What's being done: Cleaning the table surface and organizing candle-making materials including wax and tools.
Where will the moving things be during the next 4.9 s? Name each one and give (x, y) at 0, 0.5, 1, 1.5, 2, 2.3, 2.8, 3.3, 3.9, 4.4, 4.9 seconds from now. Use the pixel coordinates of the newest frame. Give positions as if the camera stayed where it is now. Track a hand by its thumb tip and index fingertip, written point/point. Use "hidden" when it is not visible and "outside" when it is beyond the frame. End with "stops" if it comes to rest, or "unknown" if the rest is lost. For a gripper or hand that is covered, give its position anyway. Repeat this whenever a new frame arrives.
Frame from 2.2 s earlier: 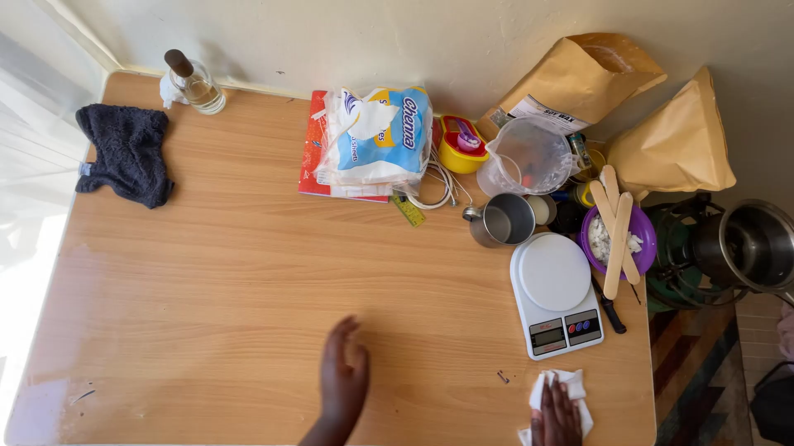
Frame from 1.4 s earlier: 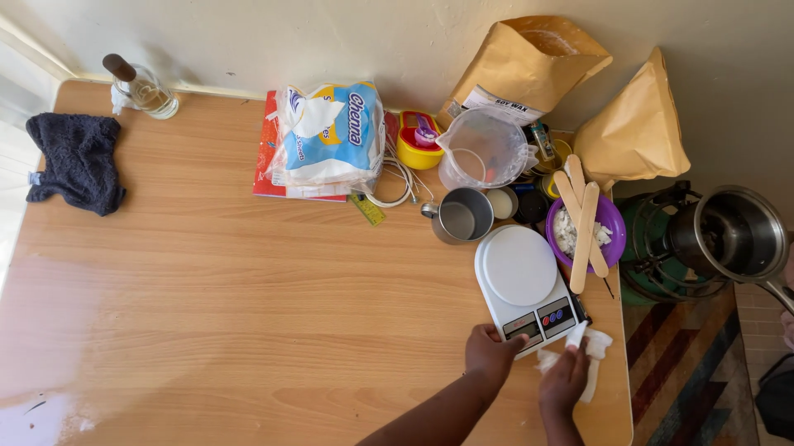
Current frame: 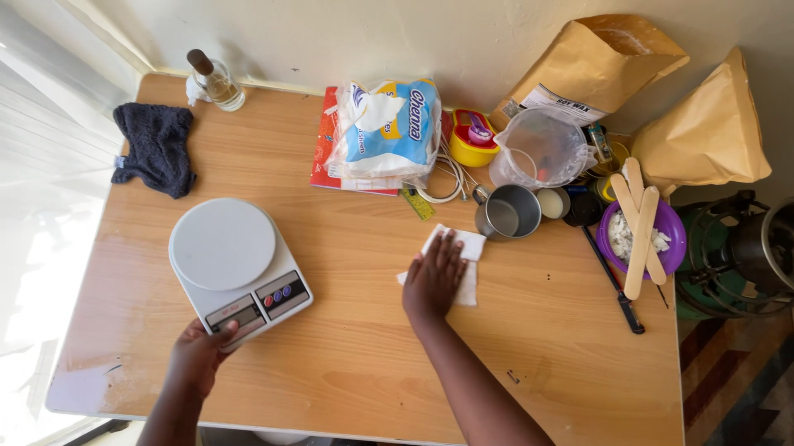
white digital kitchen scale: (237, 269) (223, 217) (226, 221) (254, 207) (268, 164) (274, 145) (279, 129) stops
white paper napkin: (447, 263) (300, 321) (556, 345) (250, 308) (297, 399) (423, 383) (651, 396) (548, 375) (394, 345) (462, 304) (548, 271)
left hand: (238, 325)/(232, 311) (210, 266)/(209, 256) (192, 267)/(190, 244) (207, 247)/(209, 228) (226, 203)/(225, 186) (236, 181)/(229, 170) (243, 162)/(226, 158) (233, 336)/(223, 323) (371, 312)/(375, 311) (358, 285)/(358, 273) (298, 311)/(301, 305)
right hand: (420, 255)/(440, 232) (283, 347)/(271, 314) (527, 347)/(552, 320) (224, 335)/(223, 297) (291, 436)/(270, 411) (410, 402)/(404, 369) (630, 389)/(659, 376) unknown

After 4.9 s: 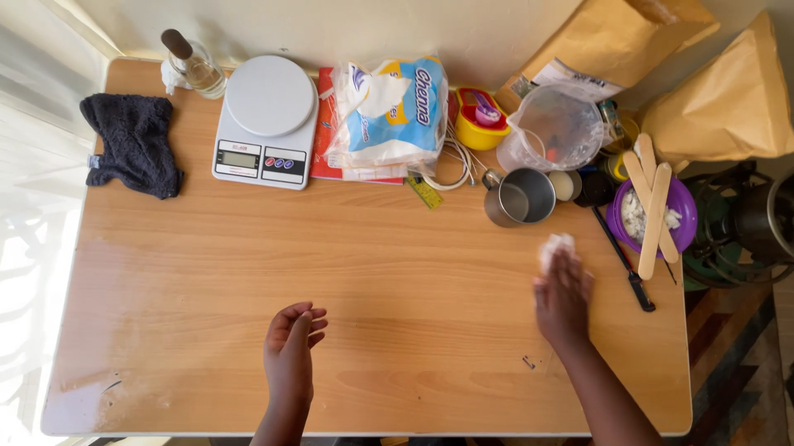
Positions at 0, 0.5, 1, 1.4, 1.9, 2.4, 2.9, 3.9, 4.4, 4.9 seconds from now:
white paper napkin: (560, 254) (379, 234) (76, 321) (166, 438) (606, 370) (571, 271) (230, 236) (191, 417) (614, 334) (421, 233)
left hand: (307, 314)/(310, 307) (251, 351)/(255, 341) (101, 444)/(97, 438) (62, 434)/(55, 426) (193, 350)/(190, 338) (52, 413)/(13, 436) (14, 430)/(24, 416) outside (203, 303)/(187, 286) (331, 291)/(330, 268)
right hand: (533, 281)/(544, 253) (343, 270)/(376, 235) (72, 388)/(82, 323) outside/(167, 441) (565, 388)/(601, 359) (526, 293)/(563, 269) (207, 297)/(226, 236) outside/(188, 427) (580, 366)/(606, 338) (380, 270)/(414, 235)

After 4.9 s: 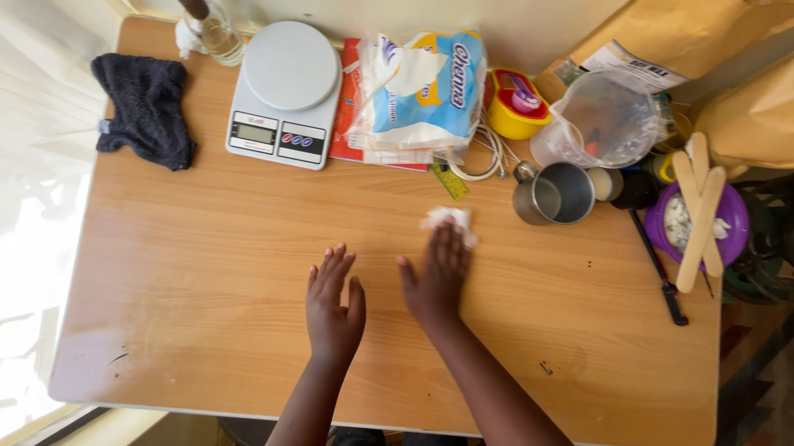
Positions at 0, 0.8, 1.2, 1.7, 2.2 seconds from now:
white paper napkin: (449, 227) (356, 382) (426, 366) (378, 304) (372, 266)
left hand: (351, 282)/(353, 257) (273, 328)/(272, 307) (413, 354)/(425, 337) (362, 311)/(375, 292) (388, 290)/(399, 267)
right hand: (403, 263)/(441, 228) (370, 424)/(353, 399) (431, 375)/(421, 343) (372, 316)/(372, 296) (387, 286)/(363, 257)

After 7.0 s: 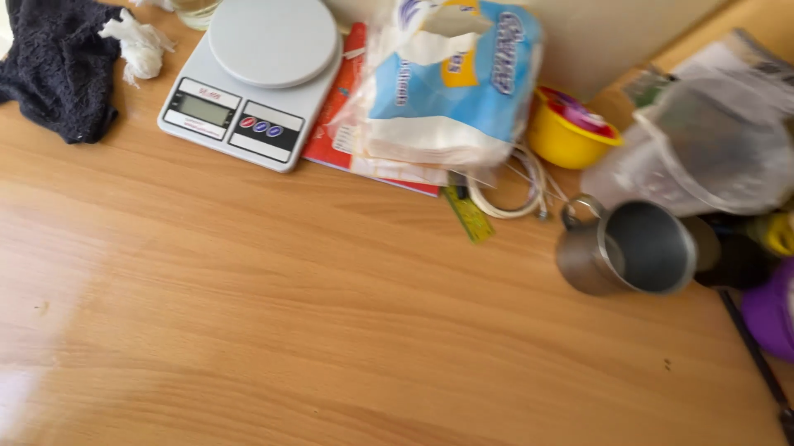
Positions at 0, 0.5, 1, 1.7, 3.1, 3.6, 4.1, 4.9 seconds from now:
steel mug: (627, 249) (627, 249) (627, 249) (627, 249) (574, 299) (582, 302) stops

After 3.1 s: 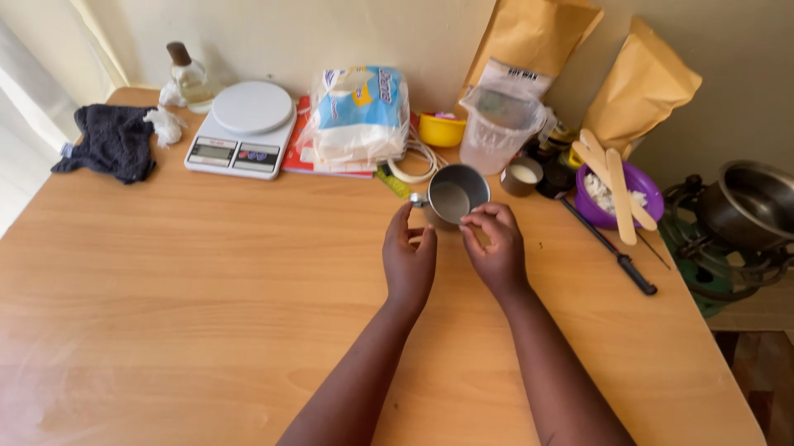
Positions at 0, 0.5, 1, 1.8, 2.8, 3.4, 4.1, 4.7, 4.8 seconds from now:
white ribbed paper napkin: hidden hidden hidden hidden (375, 184) (396, 329) (368, 333) (406, 323) (406, 327)
left hand: (427, 229)/(408, 203) (415, 235)/(403, 201) (337, 169)/(331, 153) (324, 144)/(310, 113) (306, 118)/(365, 123) (418, 331)/(411, 239) (383, 346)/(377, 347) (397, 372)/(376, 379) (397, 366)/(375, 362)
right hand: (464, 225)/(465, 220) (472, 214)/(475, 200) (426, 210)/(419, 192) (348, 113)/(351, 114) (430, 208)/(431, 197) (418, 315)/(448, 258) (397, 354)/(391, 332) (477, 332)/(476, 286) (476, 333)/(473, 293)

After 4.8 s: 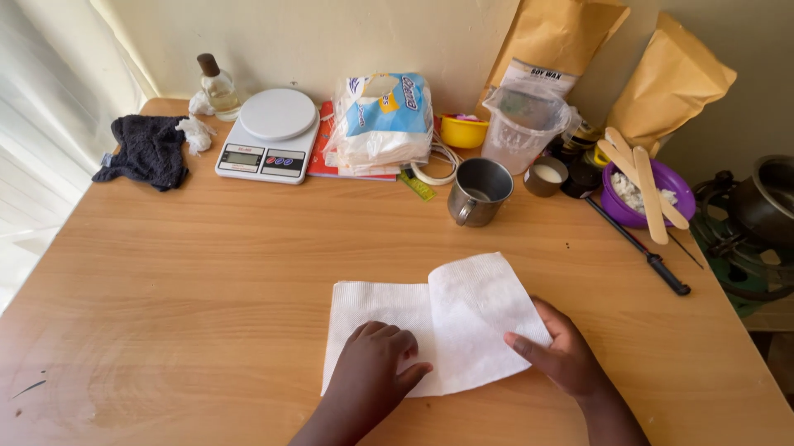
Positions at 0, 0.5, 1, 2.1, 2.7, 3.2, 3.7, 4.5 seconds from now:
white ribbed paper napkin: (437, 328) (440, 313) (447, 296) (451, 335) (451, 374) (459, 384) (461, 375) (413, 304)
left hand: (429, 367)/(407, 363) (457, 361)/(427, 301) (480, 333)/(443, 276) (377, 336)/(422, 333) outside/(425, 395) (413, 433)/(422, 407) (451, 372)/(454, 341) (443, 369)/(444, 347)
right hand: (508, 333)/(503, 293) (528, 308)/(538, 279) (490, 322)/(562, 262) (497, 387)/(481, 382) outside outside/(496, 442) (527, 386)/(510, 363) (405, 343)/(387, 297)

